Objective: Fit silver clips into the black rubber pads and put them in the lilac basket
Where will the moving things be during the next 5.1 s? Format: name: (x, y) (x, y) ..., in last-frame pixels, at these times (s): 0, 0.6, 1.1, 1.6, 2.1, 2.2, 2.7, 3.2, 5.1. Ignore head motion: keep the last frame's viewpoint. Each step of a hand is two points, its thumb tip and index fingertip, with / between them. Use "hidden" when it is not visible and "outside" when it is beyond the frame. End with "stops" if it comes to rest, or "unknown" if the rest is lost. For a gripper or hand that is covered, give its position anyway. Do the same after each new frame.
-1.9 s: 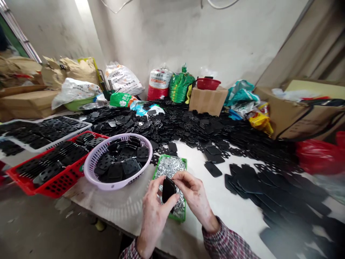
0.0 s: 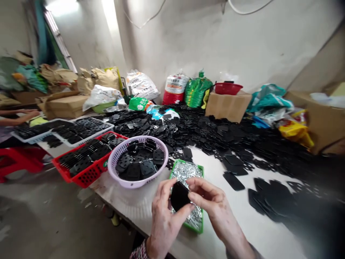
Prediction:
black rubber pad with hinged plate: (180, 196) (142, 182) (136, 159) (122, 158) (123, 157) (123, 157) (124, 153) (121, 158) hidden
black rubber pad: (233, 181) (233, 181) hidden hidden hidden hidden hidden hidden (179, 195)
left hand: (187, 201)/(176, 180) (149, 182)/(137, 168) (125, 184)/(121, 172) (117, 177)/(116, 169) (117, 174)/(117, 167) (117, 171)/(118, 164) (113, 169)/(113, 163) (111, 173)/(112, 167) (185, 190)/(179, 190)
right hand: (188, 191)/(186, 182) (147, 175)/(144, 177) (142, 153)/(141, 150) (130, 152)/(130, 150) (131, 153)/(133, 150) (130, 154)/(131, 151) (130, 150)/(127, 150) (132, 159)/(128, 162) (221, 168)/(217, 170)

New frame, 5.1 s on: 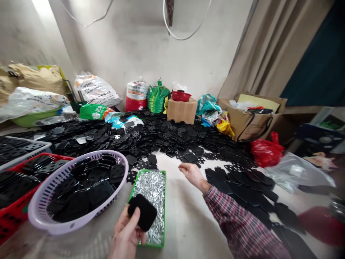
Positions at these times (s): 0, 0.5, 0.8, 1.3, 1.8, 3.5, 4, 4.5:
black rubber pad: (143, 212) (140, 218) (138, 221) (135, 227) (133, 220) hidden hidden (141, 227)
right hand: (180, 169)/(177, 172) (166, 153)/(169, 147) (168, 159)/(168, 152) (173, 177)/(174, 169) (174, 171)/(173, 164) (182, 164)/(184, 159) (189, 167)/(191, 165) (194, 168)/(189, 157)

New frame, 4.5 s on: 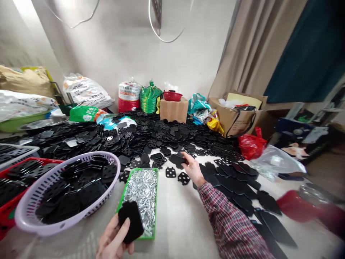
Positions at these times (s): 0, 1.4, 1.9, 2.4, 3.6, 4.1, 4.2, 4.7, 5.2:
black rubber pad: (130, 221) (131, 220) (132, 221) (132, 221) (134, 219) (145, 209) (145, 210) (139, 210) (138, 204)
black rubber pad: hidden (179, 216) (178, 227) stops
black rubber pad: hidden (181, 164) (180, 163) (184, 168) (205, 221) stops
black perforated plate: (184, 178) (184, 178) (184, 178) (184, 178) (183, 189) (150, 193) (148, 194) (131, 206) (131, 201)
right hand: (184, 164)/(179, 154) (178, 197)/(172, 198) (178, 165)/(181, 159) (188, 169)/(189, 168) (184, 192)/(181, 183) (161, 188)/(159, 184) (159, 189)/(157, 185) (153, 210)/(140, 206) (149, 219)/(136, 211)

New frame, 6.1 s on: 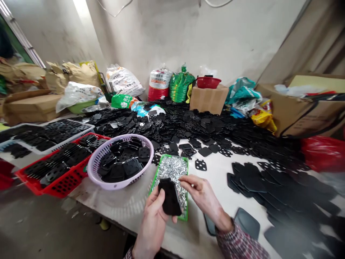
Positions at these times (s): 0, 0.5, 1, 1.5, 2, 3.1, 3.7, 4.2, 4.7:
black rubber pad: (170, 197) (154, 194) (165, 198) (168, 197) (173, 197) (172, 207) (159, 198) (165, 199) (167, 198)
black perforated plate: hidden hidden hidden hidden hidden (170, 204) (159, 196) (164, 196) hidden
left hand: (166, 189)/(169, 187) (155, 187)/(155, 187) (166, 191)/(168, 186) (169, 191)/(170, 185) (173, 193)/(173, 185) (161, 201)/(165, 193) (155, 190)/(156, 179) (171, 194)/(163, 181) (174, 193)/(164, 181)
right hand: (179, 184)/(176, 185) (176, 191)/(175, 195) (174, 186)/(173, 184) (177, 179)/(177, 179) (179, 179)/(178, 181) (175, 189)/(168, 181) (176, 191)/(175, 196) (173, 185)/(171, 182) (177, 182)/(176, 180)

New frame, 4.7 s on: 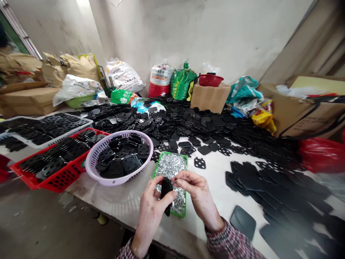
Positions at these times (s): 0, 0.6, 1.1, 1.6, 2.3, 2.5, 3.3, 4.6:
black rubber pad: (167, 194) (164, 189) (166, 193) (149, 205) (134, 173) (138, 161) (144, 150) hidden
black perforated plate: hidden hidden hidden hidden (135, 171) (138, 159) hidden hidden
left hand: (174, 190)/(164, 177) (172, 190)/(162, 174) (173, 196)/(164, 176) (158, 204)/(157, 180) (127, 179)/(132, 171) (129, 180)/(131, 171) (135, 190)/(140, 184) (169, 200)/(168, 193)
right hand: (178, 179)/(176, 177) (175, 184)/(170, 172) (178, 187)/(171, 168) (154, 194)/(146, 189) (139, 163)/(139, 160) (142, 151)/(141, 150) (141, 144)/(143, 143) unknown

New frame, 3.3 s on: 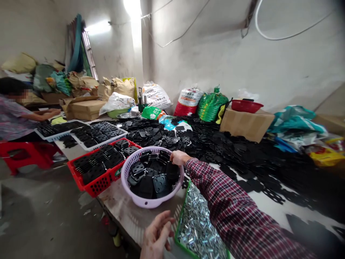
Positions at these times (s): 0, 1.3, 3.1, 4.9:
black rubber pad: hidden hidden (227, 238) (187, 221)
black perforated plate: (241, 205) (241, 205) (243, 237) hidden
left hand: (169, 221)/(169, 213) (216, 253)/(208, 239) (232, 235)/(224, 219) (189, 213)/(184, 204)

